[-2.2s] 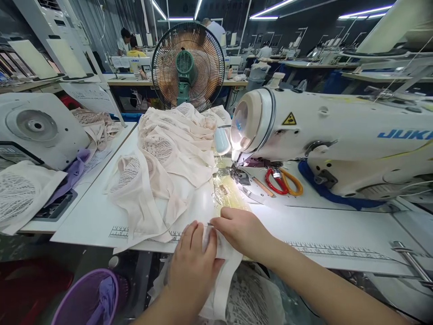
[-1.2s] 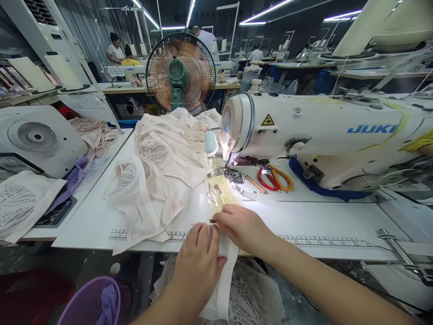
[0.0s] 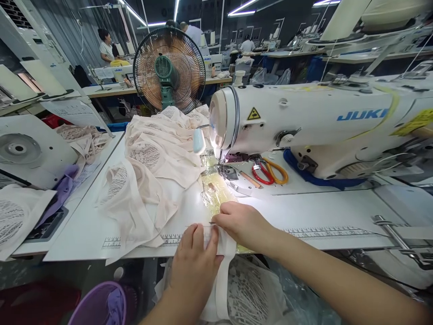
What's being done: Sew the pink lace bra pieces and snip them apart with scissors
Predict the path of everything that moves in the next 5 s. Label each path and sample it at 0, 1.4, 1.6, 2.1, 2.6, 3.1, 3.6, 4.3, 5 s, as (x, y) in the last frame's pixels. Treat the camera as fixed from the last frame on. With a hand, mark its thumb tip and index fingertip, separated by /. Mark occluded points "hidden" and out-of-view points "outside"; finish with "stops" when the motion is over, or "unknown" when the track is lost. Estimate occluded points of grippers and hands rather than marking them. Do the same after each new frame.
pale pink lace bra piece: (226, 274) (235, 293) (237, 293) (235, 293) (235, 291) (234, 290) (237, 292) (231, 302) (222, 306)
small dark flat marking stick: (212, 223) (235, 242) (226, 224) (216, 229) (220, 229) (225, 230) (221, 228) (222, 219) (230, 224)
left hand: (215, 250)/(215, 228) (229, 277)/(222, 248) (236, 269)/(228, 236) (233, 268)/(227, 239) (228, 270)/(228, 238) (227, 267)/(228, 238) (223, 263)/(228, 237) (221, 269)/(227, 242) (222, 274)/(225, 245)
right hand: (222, 221)/(220, 227) (242, 242)/(237, 249) (233, 225)/(229, 230) (224, 229)/(223, 235) (244, 230)/(242, 237) (234, 232)/(236, 240) (230, 231)/(226, 233) (229, 234)/(230, 238) (227, 229)/(225, 234)

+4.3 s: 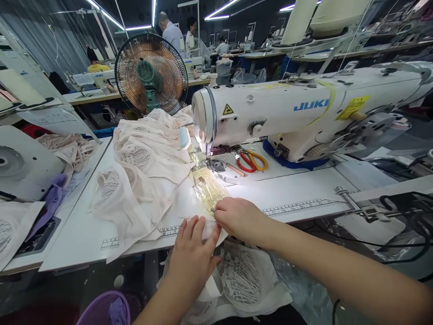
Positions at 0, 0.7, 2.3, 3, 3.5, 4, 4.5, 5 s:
pale pink lace bra piece: (227, 278) (219, 283) (227, 277) (207, 278) (161, 251) (162, 191) (158, 189) (160, 186)
small dark flat marking stick: (214, 209) (221, 212) (280, 176) (277, 172) stops
left hand: (216, 252)/(219, 227) (217, 257)/(218, 230) (209, 255)/(216, 230) (191, 277)/(180, 255) unknown
right hand: (220, 220)/(222, 224) (218, 217)/(217, 221) (280, 178)/(270, 173) (212, 241)/(206, 248) (217, 189)/(215, 196) (200, 180)/(202, 177) (221, 194)/(219, 199) (223, 203)/(216, 195)

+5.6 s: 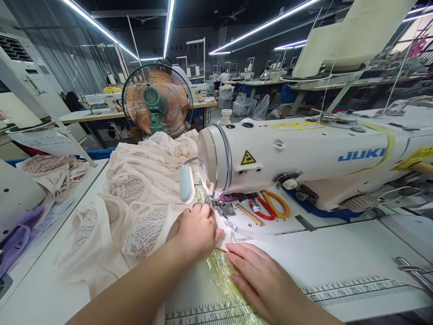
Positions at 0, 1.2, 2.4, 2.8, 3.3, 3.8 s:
left hand: (221, 228)/(210, 225) (212, 249)/(214, 249) (200, 240)/(218, 232) (202, 234)/(216, 227) (202, 232)/(215, 226) (205, 235)/(215, 228)
right hand: (239, 273)/(226, 257) (237, 273)/(222, 253) (244, 261)/(232, 263) stops

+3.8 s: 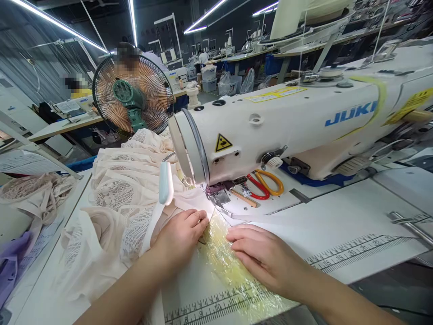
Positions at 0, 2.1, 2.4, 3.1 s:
pale pink lace bra piece: (143, 233) (149, 230) (148, 229) outside
red and yellow handled scissors: (261, 182) (261, 182) (258, 184) (291, 307)
left hand: (200, 230)/(210, 221) (197, 215)/(196, 206) (196, 213)/(195, 209) outside

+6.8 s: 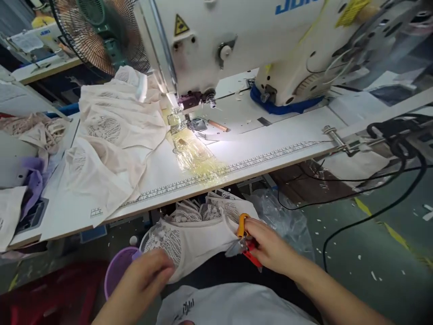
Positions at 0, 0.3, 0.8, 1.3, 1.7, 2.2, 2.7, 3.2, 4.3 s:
pale pink lace bra piece: (200, 239) (203, 249) (211, 232) (212, 232) (212, 234) (212, 232) (221, 233) (222, 236) (216, 232)
red and yellow handled scissors: (244, 242) (252, 259) (247, 231) (249, 229) (248, 231) (242, 233) (246, 239) (250, 234) (256, 238)
left hand: (177, 264)/(179, 272) (223, 246)/(223, 238) (207, 221)/(203, 226) (209, 219)/(205, 211) (208, 223)/(206, 223) (208, 223)/(202, 224) (210, 230)/(219, 217) (222, 229)/(223, 243) (220, 223)/(213, 226)
right hand: (248, 244)/(248, 245) (249, 257)/(245, 258) (231, 230)/(240, 231) (232, 227)/(236, 227) (233, 236)/(239, 233) (235, 233)/(244, 236) (240, 240)/(250, 241) (234, 245)/(237, 234) (252, 261)/(265, 250)

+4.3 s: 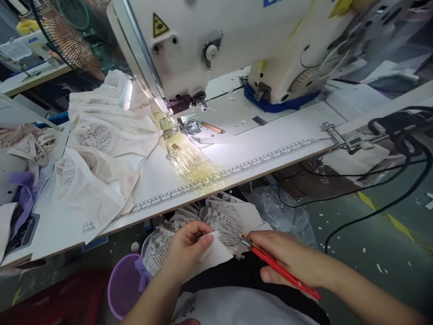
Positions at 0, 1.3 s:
left hand: (217, 235)/(211, 236) (217, 236)/(210, 224)
right hand: (252, 273)/(266, 260) (239, 257)/(248, 250)

